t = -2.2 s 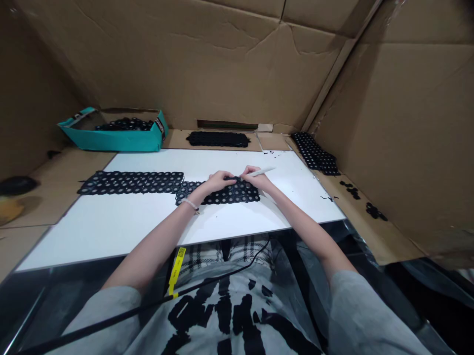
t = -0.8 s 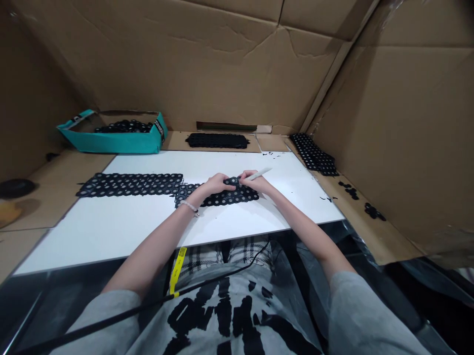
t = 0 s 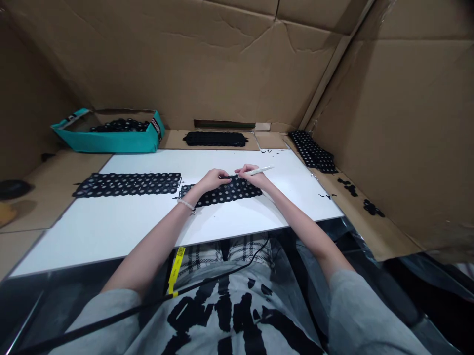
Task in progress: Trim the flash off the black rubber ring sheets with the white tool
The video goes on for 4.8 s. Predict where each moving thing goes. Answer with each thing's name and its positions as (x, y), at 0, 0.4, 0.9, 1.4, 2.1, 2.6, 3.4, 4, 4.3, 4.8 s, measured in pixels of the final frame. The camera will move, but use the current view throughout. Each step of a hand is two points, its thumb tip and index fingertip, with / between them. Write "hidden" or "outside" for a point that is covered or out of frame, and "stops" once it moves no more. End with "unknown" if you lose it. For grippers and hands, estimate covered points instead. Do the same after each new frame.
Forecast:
white trimming tool: (256, 171) (251, 175) (255, 172) (251, 178) (253, 174) (252, 173) (252, 175) (250, 178) stops

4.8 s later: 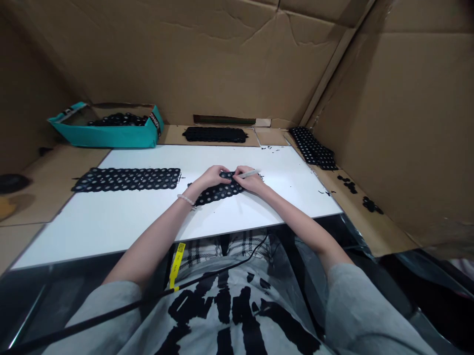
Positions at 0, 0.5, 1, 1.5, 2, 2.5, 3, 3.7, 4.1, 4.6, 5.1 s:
black rubber ring sheet: (223, 188) (228, 187) (230, 187) (230, 187) (229, 186) (229, 186) (228, 184) (235, 185) stops

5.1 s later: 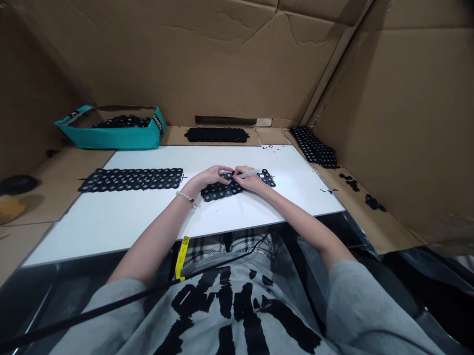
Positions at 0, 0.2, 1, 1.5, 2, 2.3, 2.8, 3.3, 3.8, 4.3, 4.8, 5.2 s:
black rubber ring sheet: (236, 184) (239, 184) (240, 184) (241, 184) (241, 184) (239, 184) (247, 183) stops
white trimming tool: (248, 174) (253, 170) (251, 170) (249, 172) (252, 172) (246, 174) (248, 168) (246, 172) (252, 168) (252, 169) (246, 174) (243, 165)
left hand: (231, 183)/(234, 172) (231, 181)/(232, 176) (231, 179)/(226, 181) (231, 183)/(227, 181) (232, 186)/(223, 184) (230, 185)/(225, 185) (230, 180)/(226, 180) (231, 180)/(226, 181) (231, 186)/(223, 183) (231, 184)/(223, 182) (228, 185)/(224, 183) (224, 178)/(221, 178)

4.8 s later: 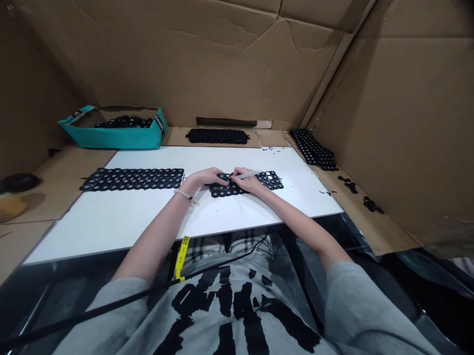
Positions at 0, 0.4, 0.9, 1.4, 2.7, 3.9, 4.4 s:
white trimming tool: (247, 175) (243, 166) (248, 166) (241, 172) (243, 163) (239, 168) (238, 170)
left hand: (229, 185)/(224, 184) (225, 179)/(222, 179) (227, 178)/(225, 178) (226, 180)/(224, 180) (221, 179)/(214, 180) (219, 183)/(208, 181) (221, 178)/(211, 180)
right hand: (232, 177)/(234, 180) (230, 172)/(232, 175) (231, 169)/(234, 173) (227, 172)/(232, 175) (226, 170)/(229, 174) (222, 172)/(225, 174) (222, 172)/(223, 175)

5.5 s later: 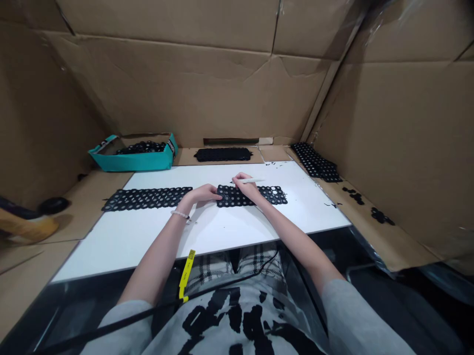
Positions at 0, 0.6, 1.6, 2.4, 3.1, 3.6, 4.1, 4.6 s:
white trimming tool: (248, 181) (248, 186) (242, 193) (247, 187) (248, 189) stops
right hand: (232, 180)/(235, 184) (232, 185)/(231, 185) (229, 197)/(229, 198) (228, 192)/(230, 193) (234, 190)/(235, 191) (234, 193)/(235, 194) stops

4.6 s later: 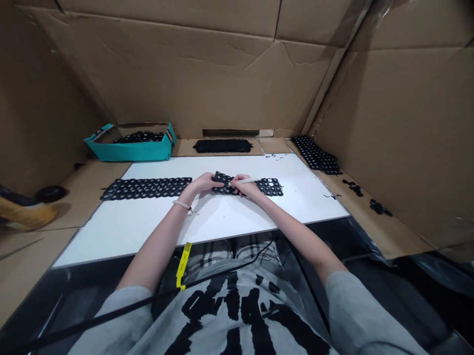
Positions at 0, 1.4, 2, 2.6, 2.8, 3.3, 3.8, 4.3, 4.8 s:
white trimming tool: (246, 181) (247, 181) (246, 181) (253, 174) (253, 174) (256, 174) (254, 176) (254, 176) (247, 181)
left hand: (226, 188)/(218, 186) (230, 185)/(227, 181) (230, 187)/(227, 182) (230, 185)/(230, 180) (229, 186)/(227, 179) (232, 187)/(231, 180) (232, 182)/(232, 177) (232, 182)/(232, 176) (231, 187)/(231, 182)
right hand: (232, 183)/(233, 185) (234, 184)/(235, 185) (233, 184)/(234, 186) (236, 176)/(237, 178) (237, 174)/(237, 177) (237, 174)/(239, 177) (238, 178)/(238, 183) (238, 178)/(239, 183) (234, 182)/(234, 186)

